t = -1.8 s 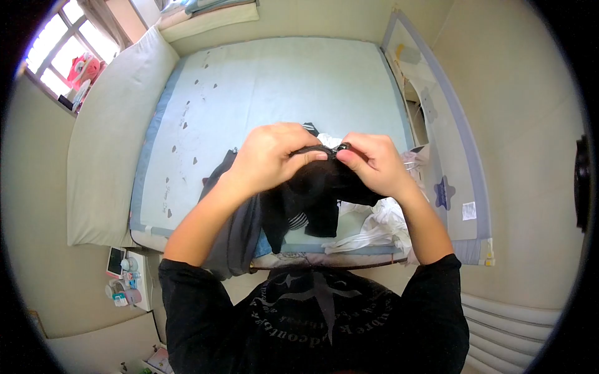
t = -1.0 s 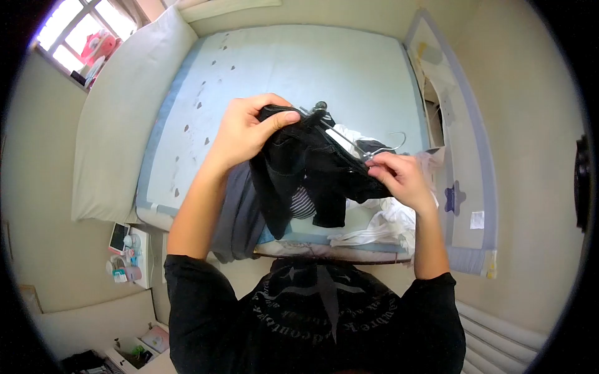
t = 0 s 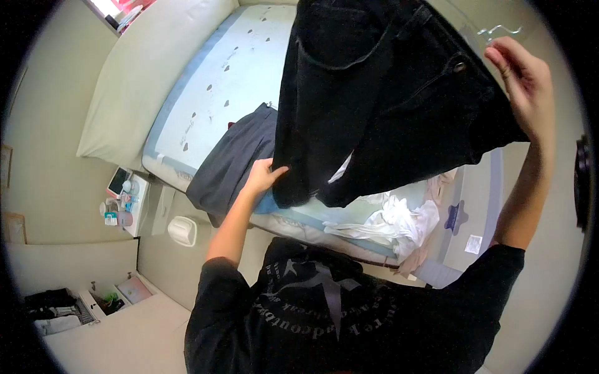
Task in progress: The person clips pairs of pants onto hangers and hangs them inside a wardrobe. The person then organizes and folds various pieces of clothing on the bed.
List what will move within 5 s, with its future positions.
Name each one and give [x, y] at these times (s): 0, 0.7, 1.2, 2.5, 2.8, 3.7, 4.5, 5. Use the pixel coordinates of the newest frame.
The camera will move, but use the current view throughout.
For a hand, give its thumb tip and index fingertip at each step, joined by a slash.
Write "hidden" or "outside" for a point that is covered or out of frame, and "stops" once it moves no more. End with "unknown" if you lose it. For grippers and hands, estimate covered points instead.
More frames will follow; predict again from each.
black jeans on a clip hanger: [384, 103] [265, 126] [181, 156] [171, 174] [187, 173] [93, 260] [94, 254] [155, 183]
left hand: [285, 169]/[282, 165] [212, 204]/[204, 192] [187, 226]/[184, 217] [151, 224]/[157, 218] [155, 229]/[165, 224] [80, 250]/[79, 230] [69, 230]/[76, 225] [138, 185]/[147, 183]
right hand: [490, 53]/[492, 47] [398, 3]/[403, 10] unknown

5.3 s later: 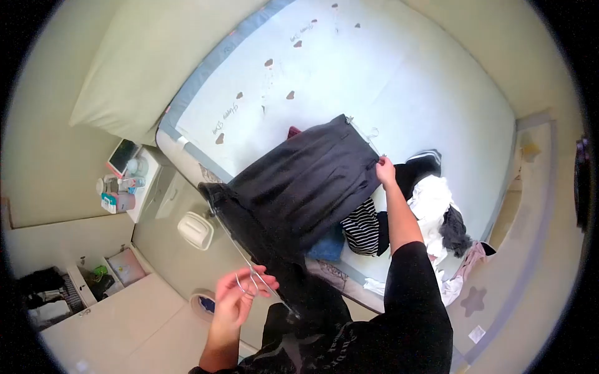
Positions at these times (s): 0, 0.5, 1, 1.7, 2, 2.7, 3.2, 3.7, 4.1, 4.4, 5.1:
black jeans on a clip hanger: [267, 252] [284, 212] [276, 210] [187, 291] [151, 360] outside outside outside outside outside outside
dark gray trousers on a clip hanger: [309, 182] [304, 188] [311, 185] [273, 220] [224, 276] [177, 348] outside outside outside outside outside
white wardrobe door with inner mirror: [140, 337] [140, 337] [140, 337] [140, 337] [140, 337] [140, 337] [140, 337] [140, 337] [139, 372] [129, 367] [126, 367]
left hand: [244, 282]/[256, 268] [277, 260]/[288, 246] [267, 254]/[273, 237] [204, 332]/[196, 313] outside/[164, 366] outside outside outside outside outside outside
right hand: [377, 162]/[380, 157] [370, 151]/[376, 143] [368, 149]/[369, 147] [251, 298]/[249, 287] outside outside outside outside outside outside outside

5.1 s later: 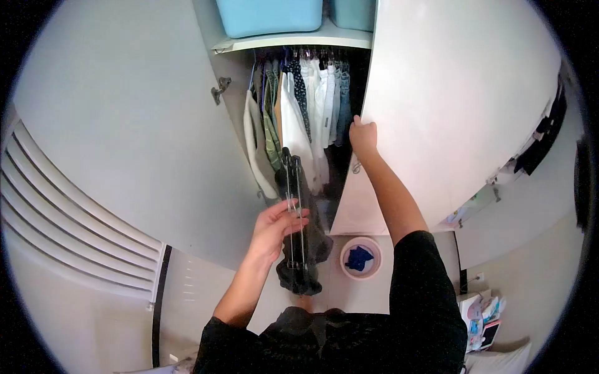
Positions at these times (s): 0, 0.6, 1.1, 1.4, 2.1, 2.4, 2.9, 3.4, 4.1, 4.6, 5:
black jeans on a clip hanger: [297, 234] [296, 239] [313, 243] [319, 239] [325, 233] [332, 230] [334, 218] [341, 192] [360, 155] [360, 133] [360, 121]
dark gray trousers on a clip hanger: [316, 234] [317, 238] [337, 245] [339, 241] [346, 240] [351, 238] [354, 227] [361, 201] [378, 162] [379, 142] [380, 133]
white wardrobe door with inner mirror: [416, 122] [423, 123] [436, 133] [444, 128] [467, 130] [484, 137] [485, 156] [478, 165] [481, 162] [484, 167] [488, 172]
left hand: [293, 213]/[297, 201] [291, 212]/[293, 198] [310, 212]/[313, 200] [319, 207]/[322, 195] [335, 194]/[338, 185] [343, 190]/[346, 181] [348, 175]/[349, 167] [360, 144]/[361, 138] [373, 100]/[370, 97] [371, 78]/[369, 76] [372, 56]/[369, 54]
right hand: [356, 132]/[356, 130] [357, 136]/[359, 139] [373, 169]/[374, 170] [379, 181]/[379, 180] [395, 205]/[392, 199] [405, 218]/[401, 211] [410, 231]/[409, 221] [412, 231]/[414, 224] [417, 229]/[438, 214] [414, 231]/[429, 219] [418, 227]/[431, 219]

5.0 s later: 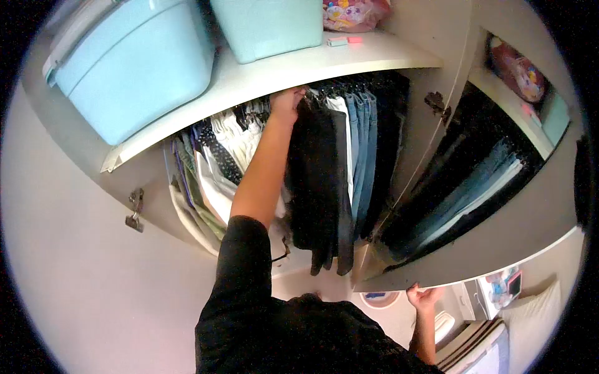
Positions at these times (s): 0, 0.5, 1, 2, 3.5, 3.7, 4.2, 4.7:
black jeans on a clip hanger: [312, 178] [308, 172] [312, 179] [305, 173] [274, 185] [274, 185] [274, 185] [286, 199]
dark gray trousers on a clip hanger: [341, 182] [334, 175] [334, 176] [325, 175] [298, 176] [298, 176] [298, 176] [311, 209]
white shorts on hangers: [251, 140] [251, 140] [251, 140] [251, 140] [268, 165] [276, 161] [260, 177] [259, 159]
blue jeans on hangers: [362, 150] [362, 150] [362, 150] [362, 150] [362, 150] [362, 150] [362, 150] [349, 146]
left hand: [300, 81]/[295, 79] [290, 71]/[284, 70] [324, 127]/[288, 109] [326, 167]/[298, 154] [253, 163]/[229, 138] [238, 161]/[210, 145] [266, 149]/[238, 123] [311, 137]/[310, 107]
right hand: [416, 282]/[429, 271] [415, 281]/[430, 271] [415, 282]/[427, 272] [413, 281]/[428, 269] [258, 155]/[278, 125] [275, 144]/[293, 117] [258, 168]/[259, 141] [292, 150]/[298, 132]

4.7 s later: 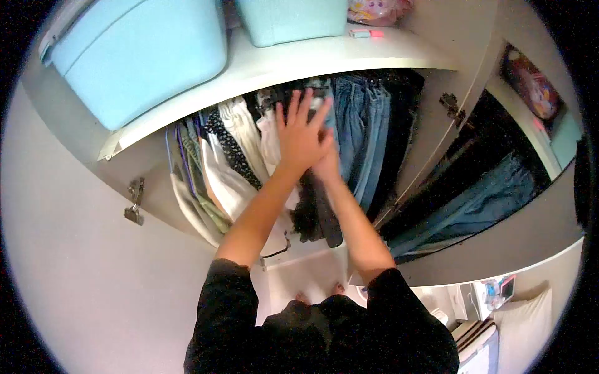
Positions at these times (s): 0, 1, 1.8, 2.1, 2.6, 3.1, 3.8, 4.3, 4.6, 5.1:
black jeans on a clip hanger: [307, 196] [313, 181] [312, 181] [309, 184] [311, 182] [322, 169] [336, 166] [329, 164] stops
dark gray trousers on a clip hanger: [326, 206] [325, 196] [326, 191] [325, 194] [326, 177] [346, 166] [353, 162] [332, 158] stops
white shorts on hangers: [273, 150] [269, 143] [269, 143] [269, 143] [269, 143] [269, 143] [269, 143] [269, 150] [270, 149] [308, 143]
blue jeans on hangers: [360, 140] [339, 177] [341, 177] [341, 179] [346, 139] [370, 123] [385, 114] [370, 137] stops
left hand: [329, 130]/[330, 99] [344, 117]/[343, 104] [345, 119]/[347, 103] [341, 120]/[345, 99] [316, 142]/[299, 115] [327, 119]/[282, 102] [343, 113]/[328, 84] [266, 141]/[248, 119] [279, 132]/[255, 114] [314, 119]/[305, 97]
right hand: [306, 142]/[313, 124] [392, 112]/[416, 108] [355, 122]/[375, 108] [355, 123]/[376, 108] [330, 153]/[350, 124] [363, 141]/[377, 116] [374, 136]/[390, 117] [274, 136]/[286, 110] [272, 147]/[281, 124] [381, 225]/[393, 211]

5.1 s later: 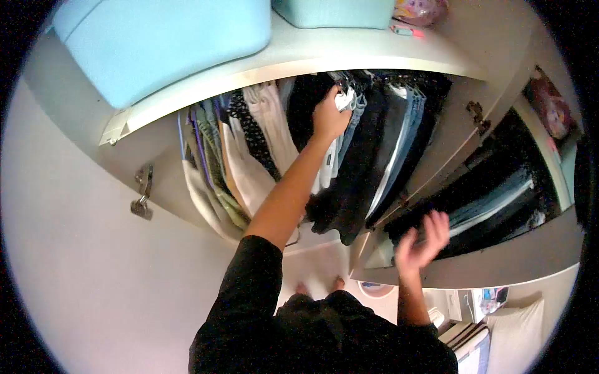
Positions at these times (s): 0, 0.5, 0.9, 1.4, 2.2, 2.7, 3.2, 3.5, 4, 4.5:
white wardrobe door with inner mirror: [496, 192] [496, 192] [481, 193] [433, 149] [419, 143] [403, 164] [380, 243] [380, 243] hidden hidden
left hand: [347, 111]/[338, 88] [353, 119]/[332, 86] [347, 156]/[333, 132] [323, 180]/[309, 153] [307, 207]/[295, 183] [280, 268]/[268, 253] [285, 366]/[275, 363] outside outside outside
right hand: [415, 229]/[429, 216] [477, 290]/[498, 314] [453, 267]/[475, 265] [371, 174]/[409, 165] [357, 149]/[390, 142] [354, 169]/[384, 155] [286, 317]/[273, 312] [300, 373]/[291, 373] outside outside

